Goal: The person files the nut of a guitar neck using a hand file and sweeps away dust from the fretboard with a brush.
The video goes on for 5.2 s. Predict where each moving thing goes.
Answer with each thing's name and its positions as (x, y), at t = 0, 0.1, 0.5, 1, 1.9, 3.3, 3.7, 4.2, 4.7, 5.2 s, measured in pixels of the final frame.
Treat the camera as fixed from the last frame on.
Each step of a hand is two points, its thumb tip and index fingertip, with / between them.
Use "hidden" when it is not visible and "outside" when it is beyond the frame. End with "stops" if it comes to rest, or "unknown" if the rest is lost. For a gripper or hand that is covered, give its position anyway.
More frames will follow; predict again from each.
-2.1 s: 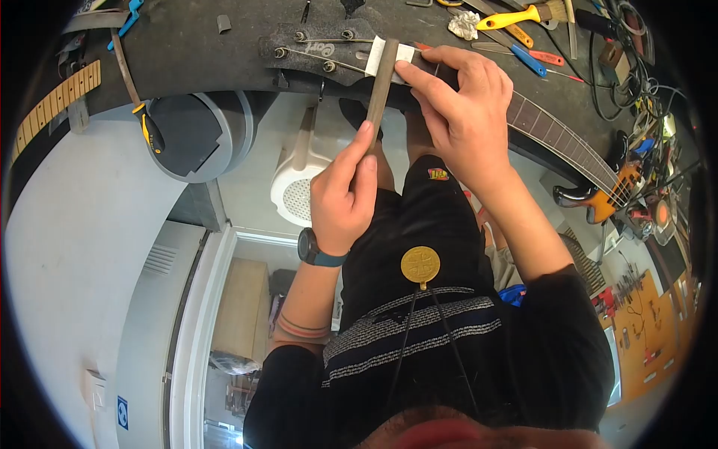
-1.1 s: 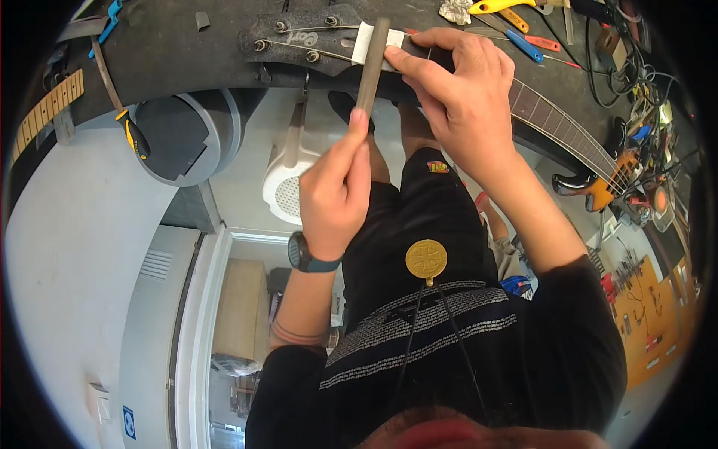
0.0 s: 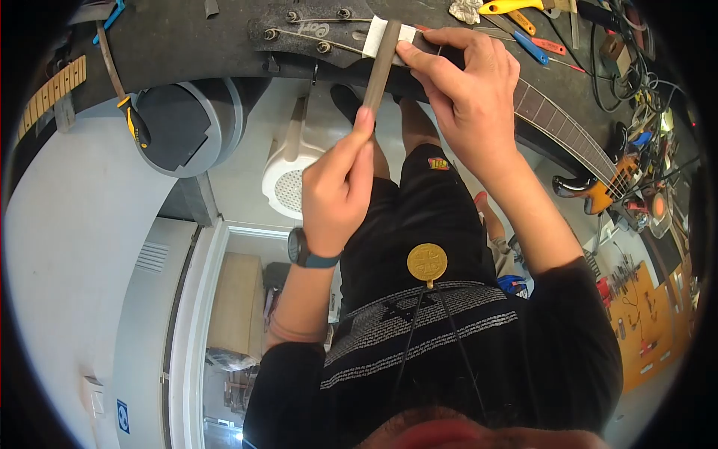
metal hand file with wooden handle: (378, 81) (384, 54) (389, 39) (396, 19) (372, 97) (390, 31) (386, 56) (385, 54) (398, 13) (378, 85)
left hand: (365, 132)/(372, 103) (372, 116)/(379, 84) (376, 98)/(384, 65) (387, 75)/(391, 43) (359, 159)/(363, 126) (382, 90)/(387, 55) (373, 126)/(377, 95) (372, 120)/(379, 89) (384, 83)/(389, 50) (370, 135)/(375, 101)

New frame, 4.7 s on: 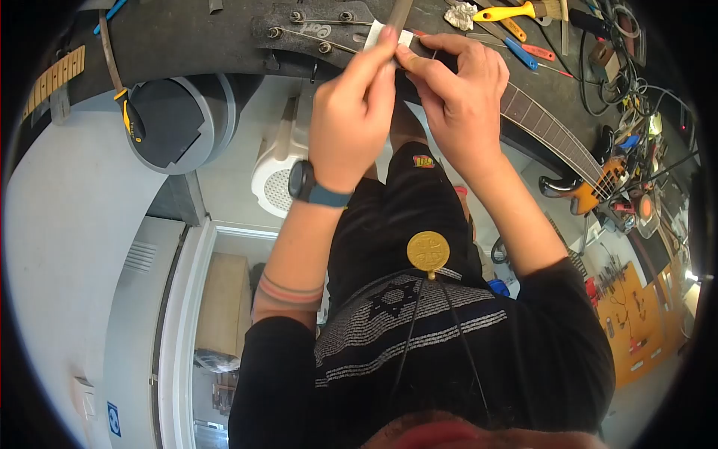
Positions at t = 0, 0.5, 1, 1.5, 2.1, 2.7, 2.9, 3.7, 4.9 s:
metal hand file with wooden handle: (397, 18) (375, 86) (393, 27) (388, 42) (394, 24) (381, 63) (391, 35) (375, 79) (390, 26)
left hand: (381, 84)/(387, 52) (365, 133)/(371, 101) (380, 83)/(387, 50) (375, 98)/(382, 66) (385, 74)/(389, 44) (370, 116)/(377, 88) (381, 88)/(386, 57) (364, 127)/(372, 96) (390, 65)/(394, 36)

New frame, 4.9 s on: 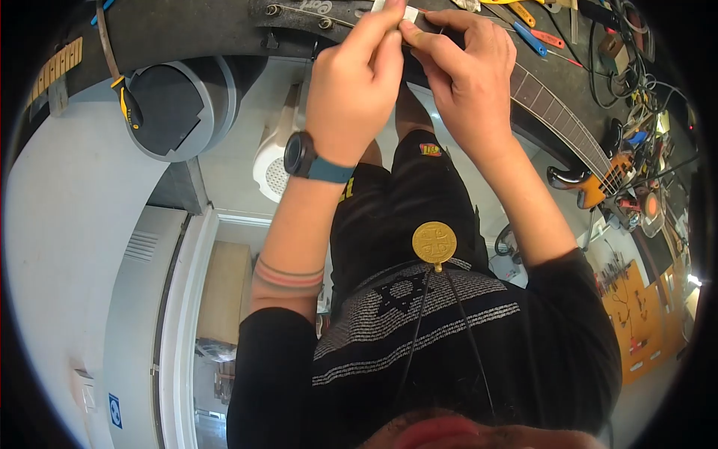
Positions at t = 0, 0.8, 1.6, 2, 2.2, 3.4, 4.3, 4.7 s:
metal hand file with wooden handle: (394, 2) (394, 14) (382, 51) (389, 29) (392, 18) (311, 14) (383, 44) (392, 19)
left hand: (394, 42)/(398, 13) (381, 73)/(389, 41) (371, 105)/(377, 75) (375, 92)/(381, 60) (379, 79)/(385, 48) (319, 72)/(303, 38) (365, 108)/(371, 76) (376, 80)/(382, 45)
right hand: (420, 50)/(403, 31) (419, 50)/(402, 31) (423, 51)/(405, 31) (422, 50)/(405, 33) (422, 51)/(402, 34) (422, 52)/(407, 28) (433, 59)/(409, 29) (431, 57)/(407, 30)

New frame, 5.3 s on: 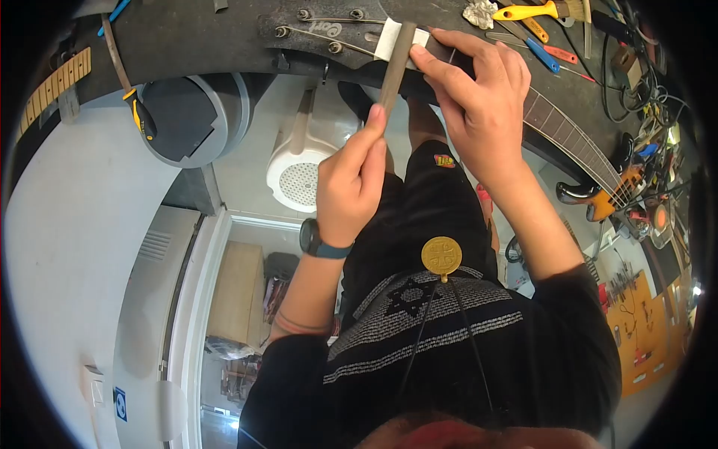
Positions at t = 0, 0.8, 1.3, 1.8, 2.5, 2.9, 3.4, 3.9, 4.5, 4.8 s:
metal hand file with wooden handle: (392, 81) (402, 41) (401, 19) outside outside stops
yellow-handled paintbrush: (542, 10) (542, 10) (542, 10) (544, 9) (335, 81) (415, 70) (422, 73) (401, 97) (435, 148) (389, 117)
left hand: (375, 138)/(383, 105) (390, 102)/(395, 69) (386, 87)/(382, 47) (216, 5)/outside (366, 63)/(356, 56) (434, 49)/(438, 51) (440, 56)/(439, 57) (424, 78)/(429, 83) (461, 107)/(464, 123) (422, 68)/(407, 85)
right hand: (441, 77)/(415, 53) (439, 78)/(414, 55) (447, 74)/(422, 47) (550, 13)/outside (486, 169)/(491, 155) (514, 165)/(521, 164) (517, 168)/(527, 160) (517, 169)/(528, 160) (515, 162)/(526, 160) (514, 160)/(525, 155)

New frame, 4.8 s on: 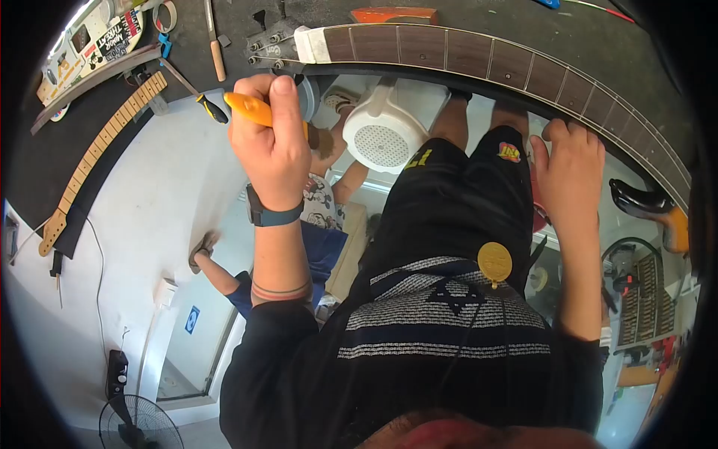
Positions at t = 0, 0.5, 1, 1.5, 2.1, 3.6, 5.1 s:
metal hand file with wooden handle: (211, 25) (211, 25) (211, 25) (211, 25) (211, 25) (205, 36) (239, 90)
yellow-handled paintbrush: (280, 120) (284, 79) (272, 84) (253, 81) (248, 118) hidden (163, 61)
left hand: (279, 81)/(284, 93) (306, 42)/(302, 46) (285, 34)/(295, 43) (220, 68)/(244, 26) (284, 65)/(296, 84) (209, 35)/(198, 29) (217, 146)/(219, 121)
right hand: (539, 139)/(555, 133) (540, 144)/(551, 137) (541, 146)/(548, 132) (540, 146)/(549, 133) (540, 143)/(549, 131) (539, 154)/(548, 137) (516, 170)/(519, 160)

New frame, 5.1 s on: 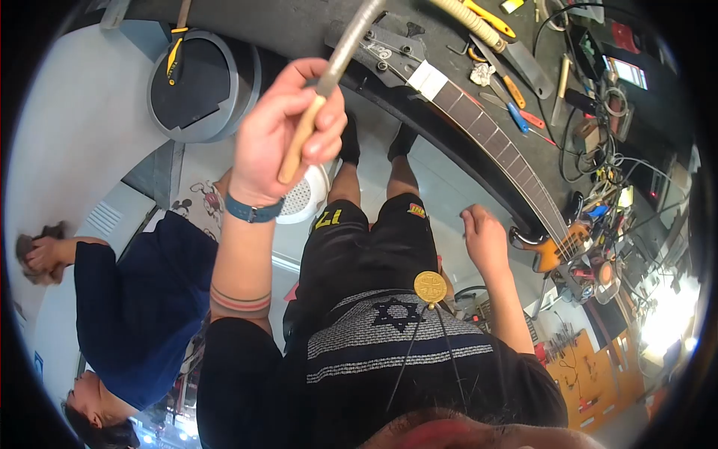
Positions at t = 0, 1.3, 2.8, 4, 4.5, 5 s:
metal hand file with wooden handle: (342, 54) (416, 91) (417, 94) (438, 67) (415, 94) (424, 83)
left hand: (303, 86)/(340, 64) (395, 134)/(404, 103) (392, 138)/(407, 115) (415, 100)/(429, 82) (390, 139)/(402, 120) (402, 124)/(415, 105)
right hand: (467, 218)/(468, 212) (446, 135)/(436, 95) unknown

